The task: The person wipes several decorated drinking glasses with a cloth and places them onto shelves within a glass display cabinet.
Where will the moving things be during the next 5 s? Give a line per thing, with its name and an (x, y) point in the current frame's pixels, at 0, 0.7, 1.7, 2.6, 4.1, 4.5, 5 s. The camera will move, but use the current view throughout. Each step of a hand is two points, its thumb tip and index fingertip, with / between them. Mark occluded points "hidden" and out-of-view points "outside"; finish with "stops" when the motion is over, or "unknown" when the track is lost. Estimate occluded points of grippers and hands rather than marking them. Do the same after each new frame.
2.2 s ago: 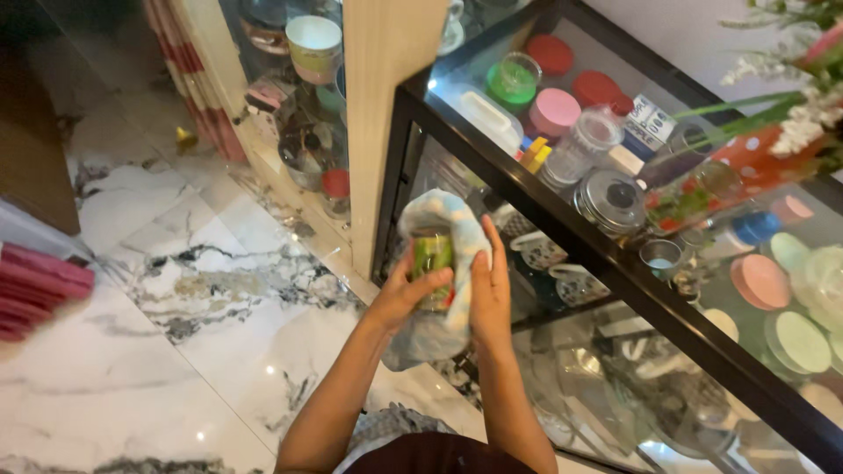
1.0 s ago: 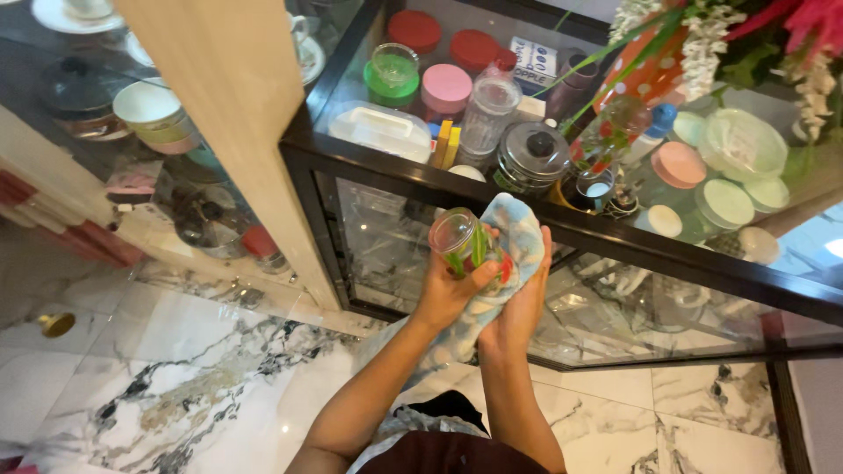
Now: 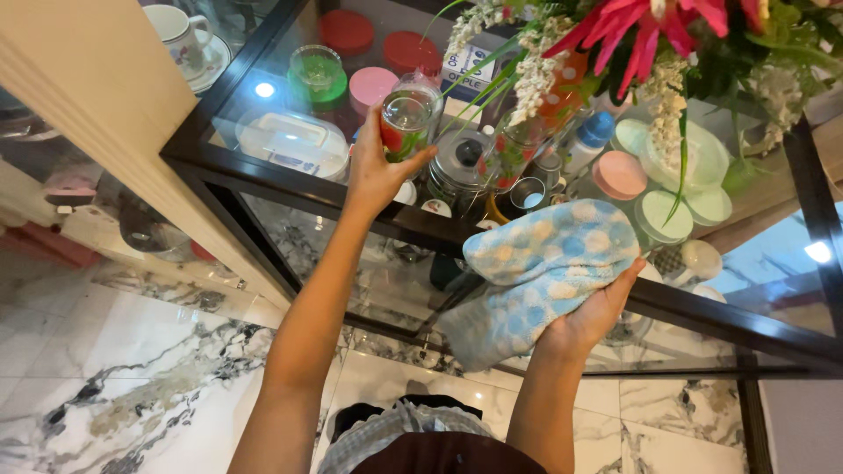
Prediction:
drinking glass with red flowers and green leaves: (408, 121) (431, 146) stops
drinking glass with red and green floral print: (514, 151) (527, 144) (561, 251) (578, 249) outside outside outside
blue and white dotted cloth: (543, 276) (626, 272) (592, 306) (707, 261) hidden hidden hidden
left hand: (435, 152)/(393, 100) (556, 171)/(494, 121) (563, 265)/(568, 222) (586, 250)/(584, 220) outside outside outside
right hand: (643, 263)/(619, 228) (684, 265)/(659, 235) (670, 210)/(643, 198) (684, 210)/(690, 195) outside/(14, 462) outside outside

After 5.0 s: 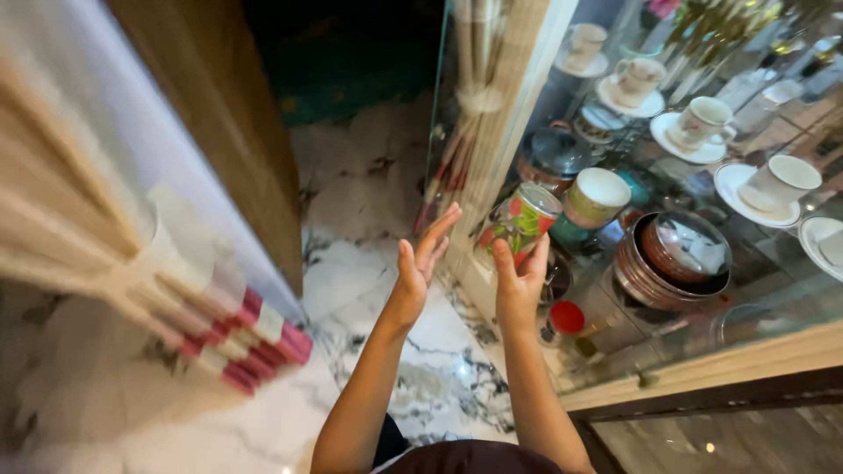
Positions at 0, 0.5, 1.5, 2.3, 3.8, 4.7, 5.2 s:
drinking glass with red and green floral print: (518, 224) (569, 108) outside hidden hidden hidden hidden
left hand: (402, 240)/(458, 213) (460, 92)/(518, 93) outside outside (509, 316)/(539, 335) (672, 445)/(697, 450) outside
right hand: (498, 241)/(524, 213) (548, 110)/(585, 99) outside outside (537, 386)/(554, 379) outside outside

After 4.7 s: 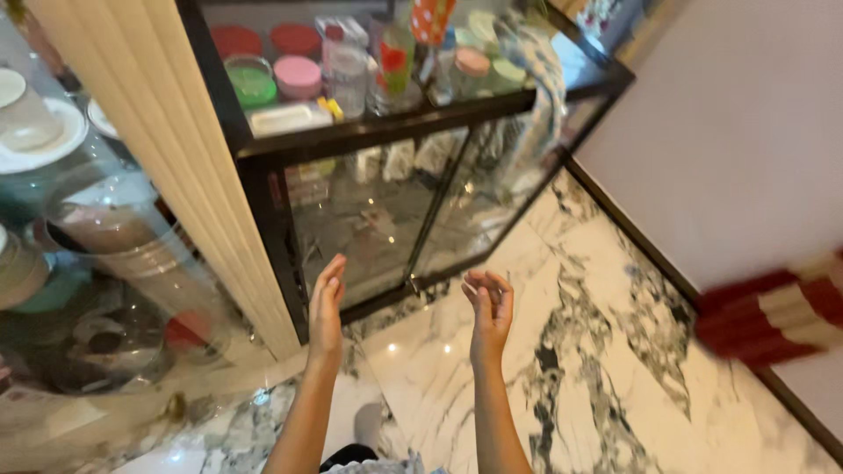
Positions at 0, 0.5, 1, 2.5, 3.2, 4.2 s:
drinking glass with red flowers and green leaves: (393, 68) (393, 68) (400, 2) outside outside outside
left hand: (332, 276)/(340, 255) (328, 127)/(326, 108) (352, 117)/(344, 99) outside outside outside
right hand: (485, 282)/(488, 269) (405, 73)/(430, 40) (366, 51)/(380, 17) outside outside outside/(26, 265)

